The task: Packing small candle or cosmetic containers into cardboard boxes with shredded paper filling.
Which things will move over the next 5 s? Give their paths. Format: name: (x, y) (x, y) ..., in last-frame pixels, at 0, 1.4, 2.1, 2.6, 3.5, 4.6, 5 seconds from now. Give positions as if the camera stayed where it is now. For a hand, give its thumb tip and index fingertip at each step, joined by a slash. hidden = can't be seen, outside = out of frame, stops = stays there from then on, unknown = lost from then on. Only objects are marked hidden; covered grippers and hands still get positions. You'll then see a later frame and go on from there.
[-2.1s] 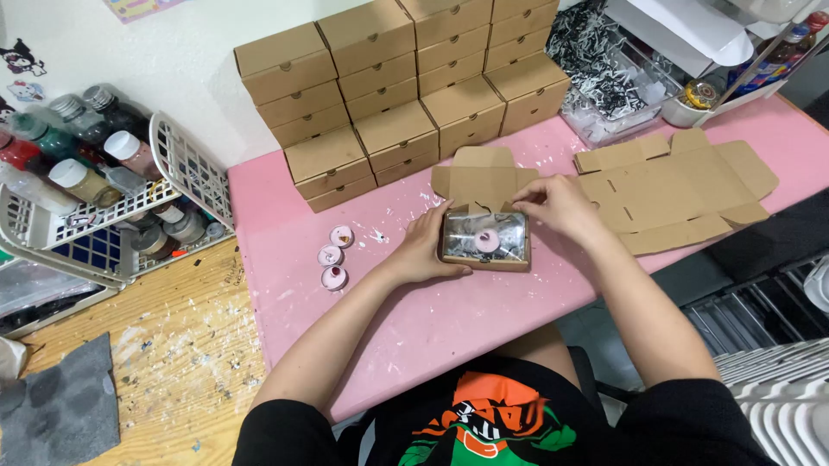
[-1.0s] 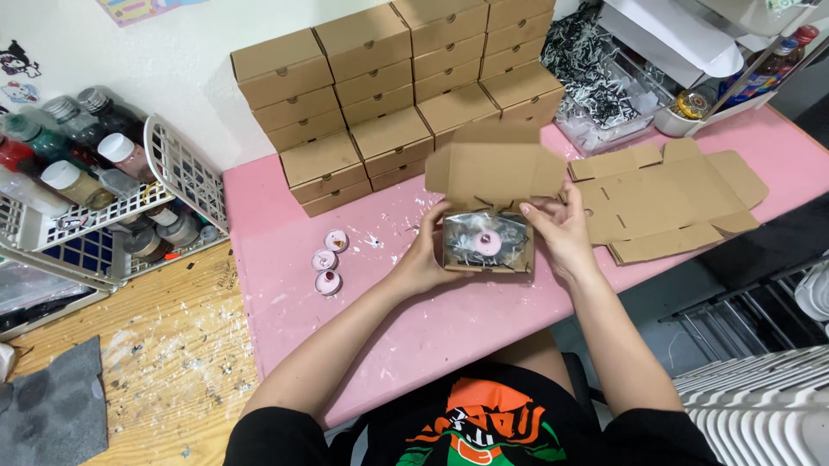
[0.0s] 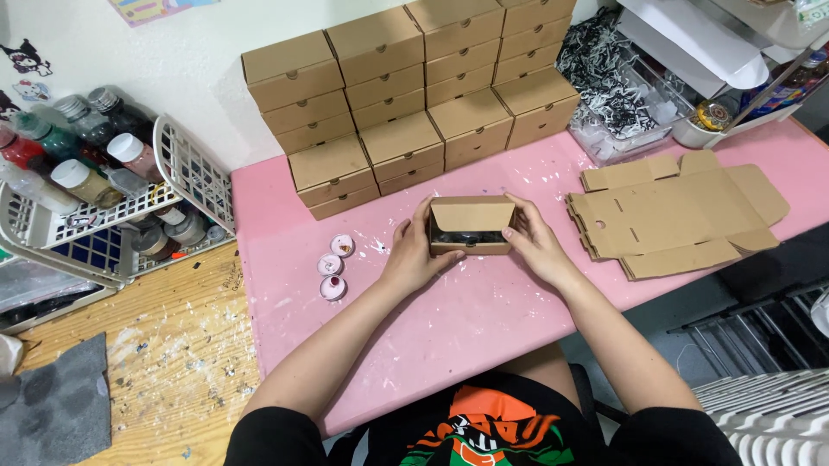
brown cardboard box: (470, 225) (477, 208) (544, 68) (539, 77) stops
brown cardboard box: (677, 214) (677, 214) (677, 214) (677, 214) (670, 208) (453, 175) (463, 188)
left hand: (463, 257)/(427, 196) (451, 232)/(449, 204) (517, 137)/(517, 93) (516, 142)/(516, 87) (560, 253)/(579, 233) (424, 220)/(394, 166) (418, 224)/(391, 164)
right hand: (504, 231)/(505, 196) (500, 222)/(509, 183) (564, 67)/(579, 53) (562, 71)/(577, 57) (581, 197)/(591, 194) (568, 174)/(559, 149) (517, 220)/(522, 160)

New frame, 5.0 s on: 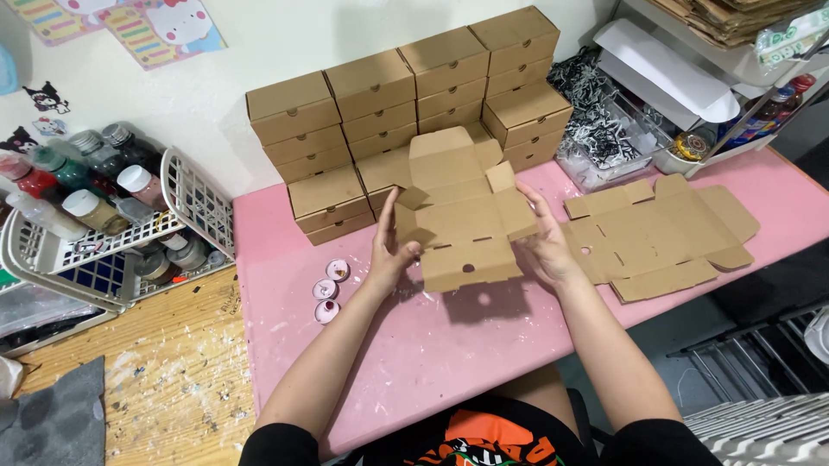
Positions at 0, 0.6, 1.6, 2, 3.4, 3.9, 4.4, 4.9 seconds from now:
brown cardboard box: (462, 211) (458, 220) (462, 217) (460, 214) (484, 244) (500, 259) stops
bunch of shredded paper: hidden hidden hidden hidden hidden hidden (620, 113) (577, 107)
left hand: (420, 245)/(395, 189) (446, 277)/(417, 203) (442, 254)/(436, 229) (439, 249)/(419, 228) (460, 231)/(429, 209) (532, 188)/(532, 163) (616, 136)/(612, 83) (572, 111)/(577, 108)
right hand: (515, 241)/(519, 184) (491, 256)/(488, 202) (479, 246)/(480, 231) (471, 252)/(486, 213) (553, 198)/(586, 177) (594, 154)/(589, 134) (630, 110)/(621, 103) (644, 138)/(630, 121)

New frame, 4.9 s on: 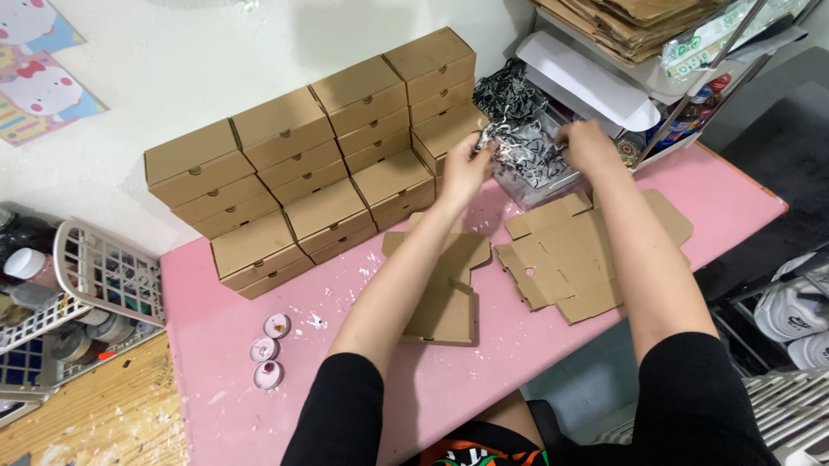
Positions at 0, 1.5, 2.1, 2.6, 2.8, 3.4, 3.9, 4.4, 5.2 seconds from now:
brown cardboard box: (443, 298) (443, 298) (433, 297) (426, 291) (425, 292) (422, 290) (419, 295) (421, 296) (418, 315)
bunch of shredded paper: (499, 140) (407, 377) (404, 347) (398, 322) (397, 319) (397, 318) (390, 329) (394, 336) (388, 370)
small clear plastic bag: hidden hidden hidden hidden hidden hidden hidden (526, 151) (537, 175)
left hand: (494, 144)/(499, 141) (430, 329)/(438, 310) (440, 338)/(445, 331) (435, 330)/(438, 321) (436, 330)/(437, 322) (436, 329)/(435, 320) (437, 331)/(440, 319) (442, 348)/(441, 313) (436, 338)/(440, 310)
right hand: (572, 158)/(557, 142) (469, 247)/(463, 235) (531, 168)/(523, 164) (531, 181)/(540, 165) (514, 156)/(524, 138) (519, 150)/(507, 151) (514, 161)/(516, 151) (522, 142)/(552, 140) (538, 172)/(549, 167)

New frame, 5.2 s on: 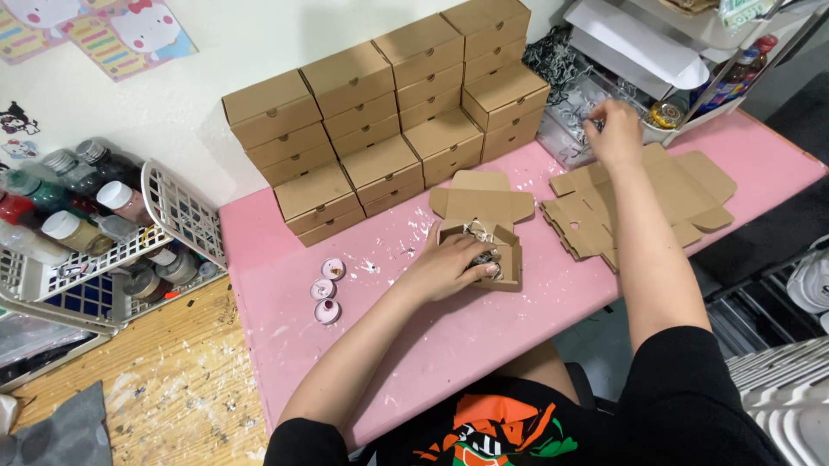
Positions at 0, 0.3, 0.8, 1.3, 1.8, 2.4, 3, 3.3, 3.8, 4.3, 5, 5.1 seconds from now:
bunch of shredded paper: (483, 251) (486, 253) (469, 272) stops
small clear plastic bag: (584, 126) (563, 124) (498, 196) (405, 266) (388, 304) (392, 308) (398, 320) (399, 307) (341, 270) (307, 269) (270, 382) (282, 382)
pink tealight candle: (326, 311) (326, 311) (326, 311) (326, 311) (326, 311) (326, 311) (326, 311) (326, 311) (326, 311) (345, 320) (374, 240) (379, 246)
left hand: (491, 269)/(490, 248) (493, 273)/(493, 257) (475, 222)/(460, 189) (413, 220)/(397, 192) (436, 243)/(436, 210) (434, 249)/(428, 231) (438, 273)/(434, 249) (413, 247)/(408, 240) (360, 220)/(353, 218) (356, 222)/(346, 212) (399, 260)/(394, 246) (403, 263)/(399, 249)
right hand: (585, 122)/(596, 117) (557, 139)/(562, 121) (519, 175)/(518, 176) (457, 229)/(466, 214) (458, 239)/(472, 199) (451, 255)/(461, 238) (446, 274)/(446, 259) (448, 282)/(444, 256) (421, 290)/(426, 272) (347, 331)/(346, 295) (419, 229)/(378, 210) (426, 235)/(383, 216)

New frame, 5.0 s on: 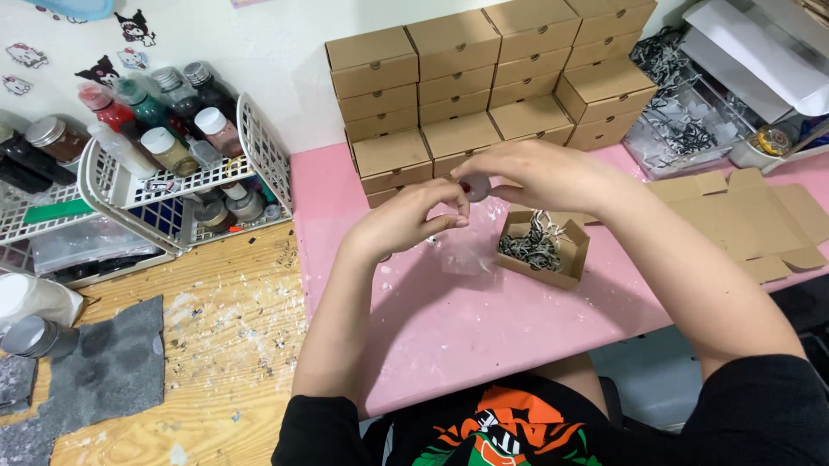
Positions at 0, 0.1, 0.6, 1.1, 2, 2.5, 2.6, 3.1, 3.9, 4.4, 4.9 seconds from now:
brown cardboard box: (544, 242) (544, 242) (544, 242) (544, 242) (548, 237) (556, 242) (557, 241) (557, 243) (539, 214) (539, 221) (533, 222)
small clear plastic bag: (468, 239) (470, 245) (508, 239) (555, 225) (588, 236) (593, 241) (603, 235) (603, 235) (603, 235) (603, 235) hidden
pink tealight candle: (475, 186) (480, 192) (480, 225) (528, 214) (577, 247) (599, 242) (599, 242) (599, 242) (599, 242) (599, 242) hidden
left hand: (465, 225)/(462, 211) (467, 229)/(465, 215) (468, 217)/(468, 206) (497, 192)/(492, 185) (515, 282)/(505, 203) (528, 288)/(519, 212) (528, 288)/(520, 219) (528, 290)/(521, 217) (522, 262)/(488, 187) (519, 254)/(492, 190) (514, 248)/(490, 197)
right hand: (492, 198)/(459, 171) (498, 205)/(461, 179) (507, 211)/(481, 191) (524, 217)/(513, 207) (541, 251)/(535, 230) (552, 233)/(550, 225) (565, 225)/(565, 209) (591, 238)/(588, 238) (570, 227)/(583, 199) (552, 241)/(573, 214) (554, 239)/(567, 205)

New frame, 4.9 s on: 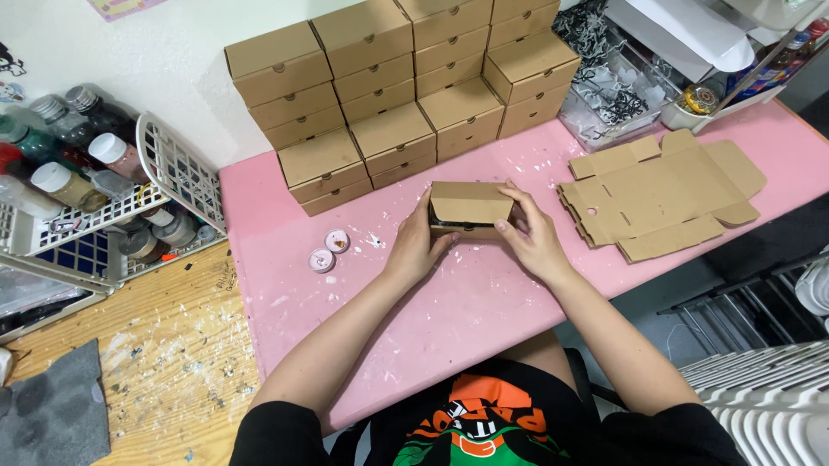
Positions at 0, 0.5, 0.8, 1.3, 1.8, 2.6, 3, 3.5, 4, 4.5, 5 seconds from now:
brown cardboard box: (470, 210) (469, 209) (468, 208) (480, 197) (476, 100) (496, 90) stops
brown cardboard box: (661, 194) (661, 194) (661, 194) (661, 194) (661, 194) (661, 194) (672, 195) (622, 91) (461, 154) (453, 176) (477, 186)
left hand: (458, 238)/(429, 188) (445, 217)/(437, 193) (440, 212)/(438, 201) (469, 249)/(445, 180) (460, 138)/(418, 88) (465, 123)/(431, 85) (563, 223)/(565, 202) (556, 210)/(550, 173) (449, 224)/(422, 151) (415, 196)/(384, 151) (458, 234)/(415, 156)
right hand: (495, 224)/(503, 188) (494, 223)/(494, 195) (493, 223)/(491, 206) (513, 204)/(521, 183) (535, 102)/(536, 52) (555, 113)/(589, 94) (569, 198)/(583, 190) (587, 195)/(586, 181) (486, 252)/(473, 239) (517, 225)/(501, 176) (523, 219)/(543, 154)

